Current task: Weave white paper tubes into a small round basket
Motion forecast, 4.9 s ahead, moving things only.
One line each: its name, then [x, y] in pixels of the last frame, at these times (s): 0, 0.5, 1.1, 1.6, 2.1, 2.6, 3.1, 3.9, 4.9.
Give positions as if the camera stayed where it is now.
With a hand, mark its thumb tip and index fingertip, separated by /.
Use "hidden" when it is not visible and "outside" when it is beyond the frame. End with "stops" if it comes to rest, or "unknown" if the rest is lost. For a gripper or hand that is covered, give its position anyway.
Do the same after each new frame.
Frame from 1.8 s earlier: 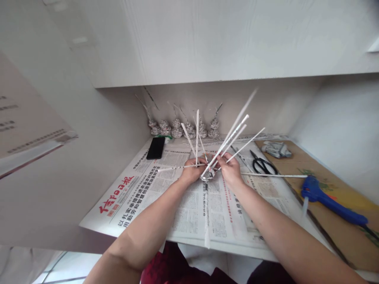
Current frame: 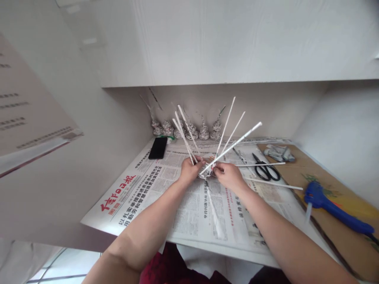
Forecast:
left hand: [206, 162]/[203, 162] [207, 162]/[205, 164] [201, 169]/[207, 160] [203, 168]/[208, 166] [210, 170]/[209, 167] [212, 168]/[209, 165] [207, 163]/[206, 163] [200, 159]/[200, 159] [205, 174]/[207, 167]
right hand: [214, 169]/[212, 170] [212, 169]/[210, 167] [216, 168]/[215, 166] [213, 171]/[209, 167] [213, 171]/[208, 169] [214, 170]/[209, 169] [214, 169]/[212, 166] [209, 163]/[206, 166] [213, 165]/[213, 167]

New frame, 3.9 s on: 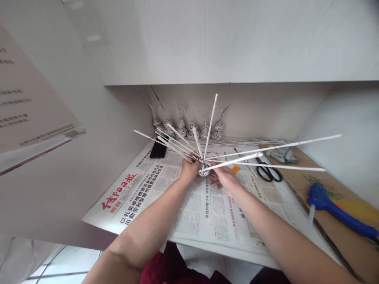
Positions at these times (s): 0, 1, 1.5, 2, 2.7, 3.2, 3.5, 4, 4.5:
woven paper tube basket: [204, 168] [212, 175] [214, 175] [212, 176] [209, 172] [208, 171] [208, 172] [210, 173] [211, 175]
left hand: [202, 159]/[202, 158] [207, 174]/[209, 167] [212, 168]/[210, 164] [213, 169]/[209, 168] [207, 165]/[207, 165] [210, 167]/[207, 165] [209, 165]/[207, 166] [211, 167]/[207, 167] [213, 169]/[211, 165]
right hand: [211, 163]/[208, 166] [215, 165]/[215, 168] [216, 166]/[215, 169] [216, 163]/[214, 167] [213, 163]/[209, 165] [211, 171]/[207, 166] [211, 169]/[208, 167] [215, 169]/[213, 166] [215, 168]/[214, 165]

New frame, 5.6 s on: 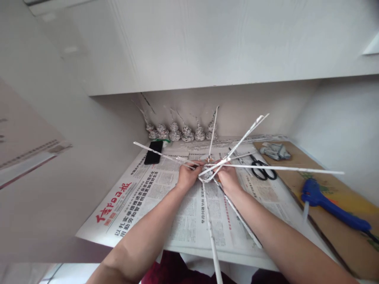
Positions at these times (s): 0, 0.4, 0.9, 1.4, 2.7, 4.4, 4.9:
left hand: [203, 166]/[204, 165] [204, 166]/[205, 165] [199, 163]/[201, 161] [201, 165]/[203, 163] [202, 167]/[207, 164] [206, 181]/[211, 164] [206, 171]/[204, 167]
right hand: [210, 164]/[215, 162] [217, 159]/[222, 159] [214, 163]/[219, 151] [211, 160]/[212, 164] [206, 167]/[207, 163] [209, 164]/[208, 164] [207, 167]/[207, 167]

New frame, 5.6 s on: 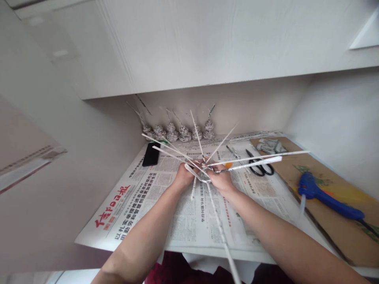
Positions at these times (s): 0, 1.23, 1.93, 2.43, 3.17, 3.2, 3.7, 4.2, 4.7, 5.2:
right hand: [206, 168]/[203, 164] [204, 169]/[204, 169] [210, 164]/[210, 165] [212, 159]/[212, 160] [209, 162]/[210, 164] [210, 162]/[210, 164] [209, 164]/[210, 164] [207, 164]/[206, 164] [204, 167]/[206, 165] [209, 160]/[211, 164]

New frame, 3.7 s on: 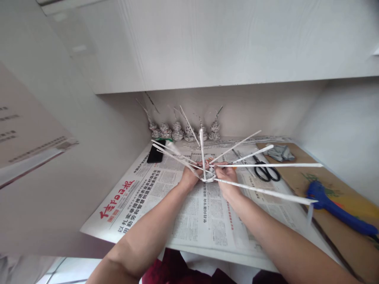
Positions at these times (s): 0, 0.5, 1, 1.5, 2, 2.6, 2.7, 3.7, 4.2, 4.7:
left hand: [210, 167]/[210, 166] [210, 168]/[208, 165] [209, 167]/[207, 165] [205, 165]/[204, 164] [204, 166]/[203, 165] [205, 166]/[204, 167] [206, 166]/[204, 166] [204, 176]/[206, 168] [209, 172]/[208, 169] [209, 169]/[205, 169]
right hand: [214, 165]/[215, 165] [212, 165]/[211, 165] [209, 168]/[211, 166] [214, 161]/[216, 165] [206, 174]/[206, 166] [213, 164]/[212, 165] [211, 165]/[211, 163] [212, 166]/[212, 168] [211, 167]/[211, 169] [211, 168]/[211, 165]

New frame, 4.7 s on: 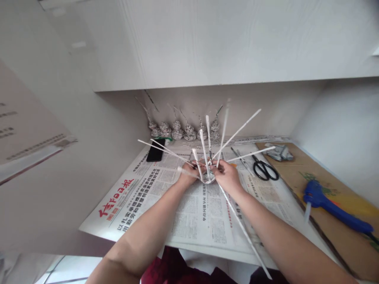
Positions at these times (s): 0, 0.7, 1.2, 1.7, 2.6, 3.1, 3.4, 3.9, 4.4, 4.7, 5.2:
left hand: [208, 168]/[205, 167] [210, 166]/[207, 164] [208, 165]/[206, 165] [205, 163]/[204, 162] [209, 168]/[208, 167] [209, 166]/[207, 166] [207, 164]/[204, 166] [202, 163]/[203, 164] [206, 166]/[208, 165] [207, 168]/[209, 167] [211, 171]/[212, 171]

